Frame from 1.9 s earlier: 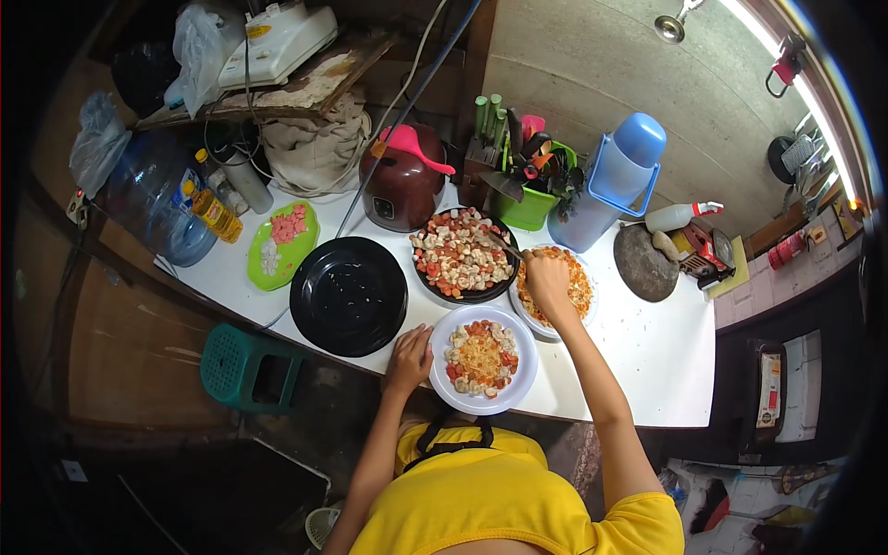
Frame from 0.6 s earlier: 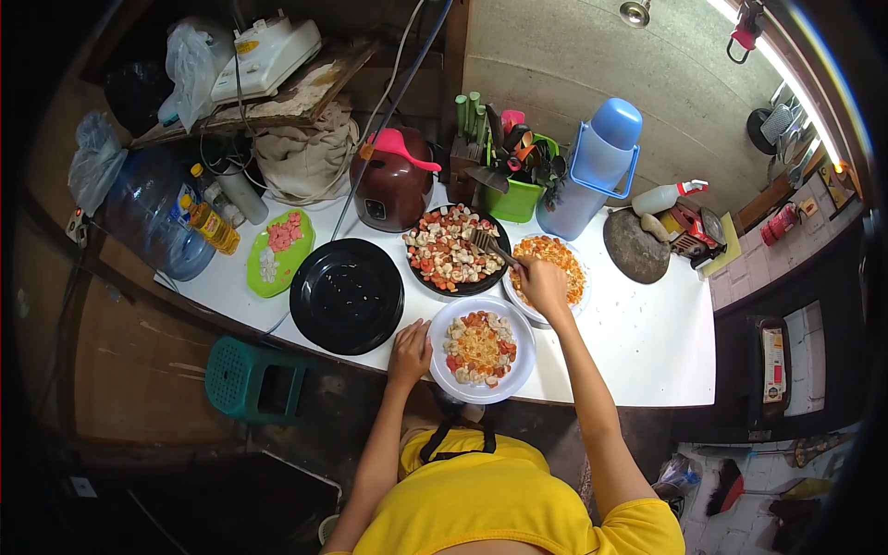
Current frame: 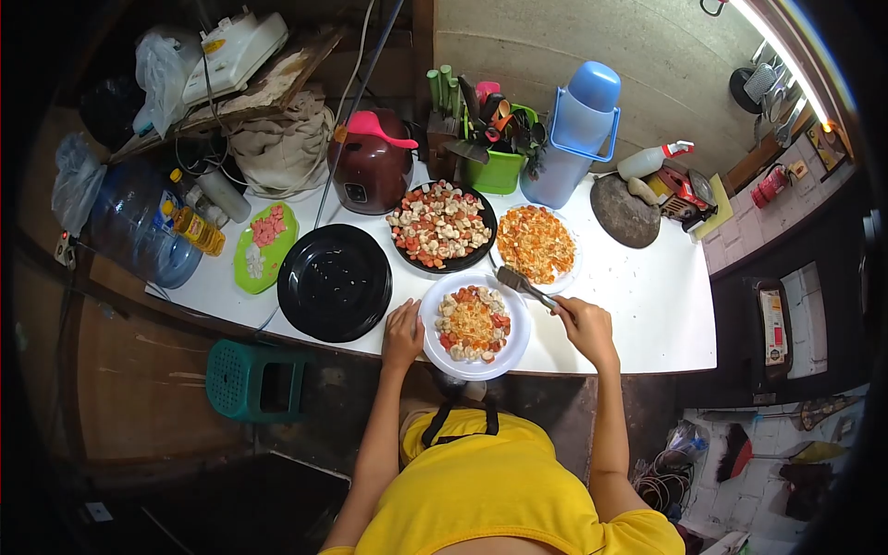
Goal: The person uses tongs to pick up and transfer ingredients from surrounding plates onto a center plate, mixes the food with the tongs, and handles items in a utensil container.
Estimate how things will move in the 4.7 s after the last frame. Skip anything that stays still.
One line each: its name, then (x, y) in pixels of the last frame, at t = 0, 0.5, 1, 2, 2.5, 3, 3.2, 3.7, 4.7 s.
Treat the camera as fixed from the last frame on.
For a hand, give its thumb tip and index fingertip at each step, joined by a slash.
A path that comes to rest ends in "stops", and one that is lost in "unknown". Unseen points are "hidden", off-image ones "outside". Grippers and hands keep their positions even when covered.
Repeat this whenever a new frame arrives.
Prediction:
metal tongs: (533, 291) (516, 348) (506, 351) (511, 365) (515, 365) (513, 360) (522, 355) (508, 364) (503, 366)
right hand: (558, 308)/(555, 301) (547, 360)/(542, 352) (542, 356)/(531, 347) (546, 372)/(535, 362) (551, 374)/(539, 362) (548, 371)/(535, 359) (554, 370)/(541, 356) (542, 378)/(527, 365) (539, 380)/(525, 366)

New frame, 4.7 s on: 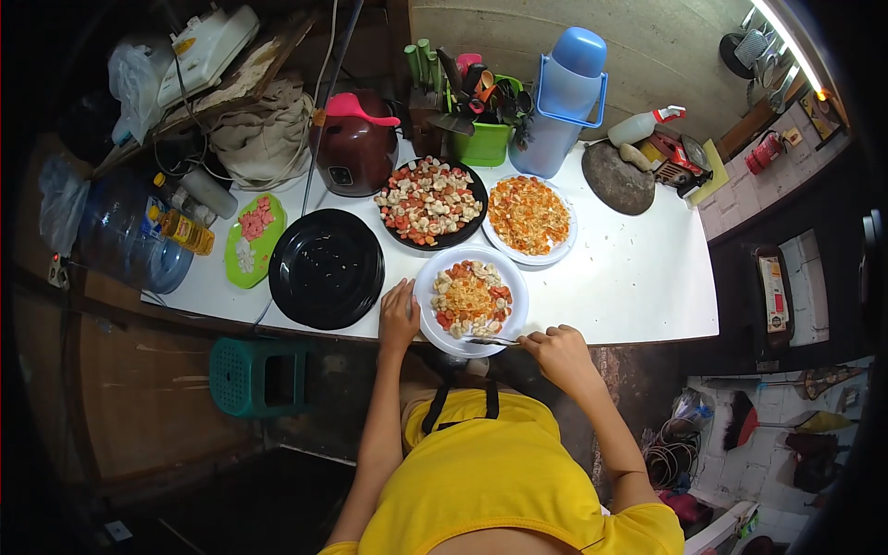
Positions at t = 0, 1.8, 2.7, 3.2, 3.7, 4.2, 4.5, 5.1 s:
metal tongs: (502, 341) (504, 326) (513, 328) (505, 343) (525, 334) (525, 324) (529, 326) (513, 326)
right hand: (540, 353)/(525, 341) (533, 333)/(531, 328) (544, 337)/(544, 335) (535, 349)/(535, 347) (549, 341)/(550, 339) (548, 330)/(551, 334) (552, 329)/(557, 333) (537, 326)/(542, 328)

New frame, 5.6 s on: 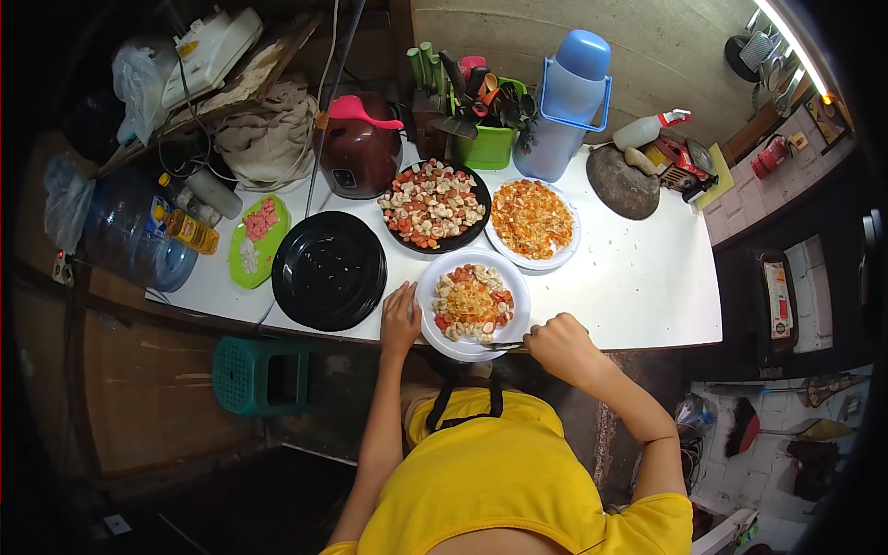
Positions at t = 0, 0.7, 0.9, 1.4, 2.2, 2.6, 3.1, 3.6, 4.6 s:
metal tongs: (513, 345) (477, 345) (485, 344) (508, 327) (507, 324) (529, 325) (534, 329) (520, 346) (489, 294)
right hand: (540, 345)/(545, 348) (505, 357)/(501, 348) (510, 356)/(504, 345) (539, 341)/(531, 332) (538, 337)/(526, 327) (560, 337)/(548, 329) (555, 334)/(553, 331) (546, 350)/(541, 348) (520, 312)/(512, 300)

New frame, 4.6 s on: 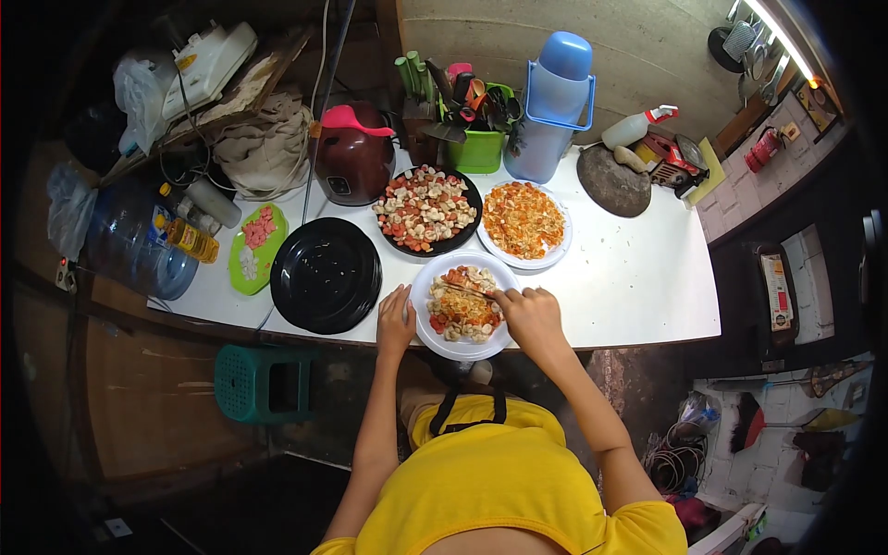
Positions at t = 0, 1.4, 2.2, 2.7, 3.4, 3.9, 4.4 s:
metal tongs: (480, 293) (457, 300) (505, 234) (444, 188) (415, 185) (424, 189) (434, 181)
right hand: (511, 309)/(503, 298) (484, 311)/(481, 306) (524, 237)/(521, 232) (467, 193)/(469, 196) (433, 182)/(436, 183) (441, 184)/(446, 186) (455, 180)/(460, 180)

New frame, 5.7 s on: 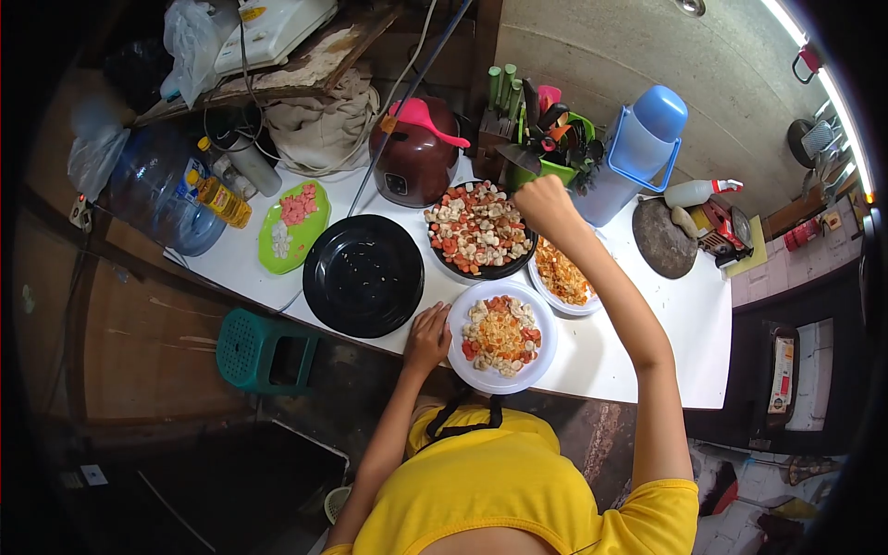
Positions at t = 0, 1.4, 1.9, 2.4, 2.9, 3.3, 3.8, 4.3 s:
metal tongs: (505, 204) (489, 204) (547, 259) (570, 329) (576, 334) (573, 336) (565, 327) (563, 324)
right hand: (530, 208)/(532, 211) (510, 205)/(518, 210) (579, 267)/(570, 260) (600, 338)/(591, 331) (605, 347)/(597, 342) (602, 342)/(595, 340) (594, 330)/(591, 335) (598, 332)/(591, 334)

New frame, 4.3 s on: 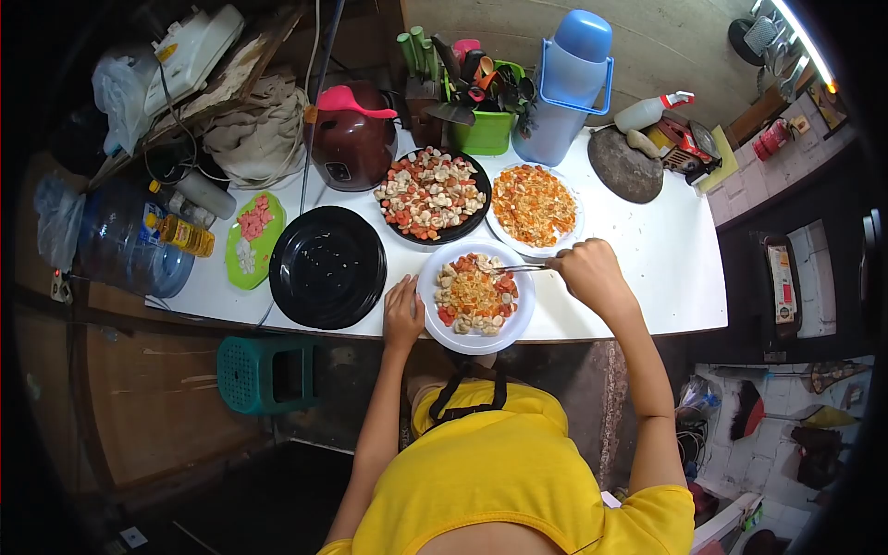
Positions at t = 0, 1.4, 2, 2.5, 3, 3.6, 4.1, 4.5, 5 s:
metal tongs: (530, 266) (532, 225) (485, 179) (504, 189) (525, 214) (556, 210) (539, 181) (546, 183) (563, 211)
right hand: (569, 267)/(562, 271) (555, 249)/(557, 236) (503, 198)/(503, 190) (523, 213)/(522, 197) (540, 248)/(544, 226) (573, 242)/(573, 223) (561, 194)/(555, 189) (571, 198)/(562, 191) (589, 229)/(577, 218)

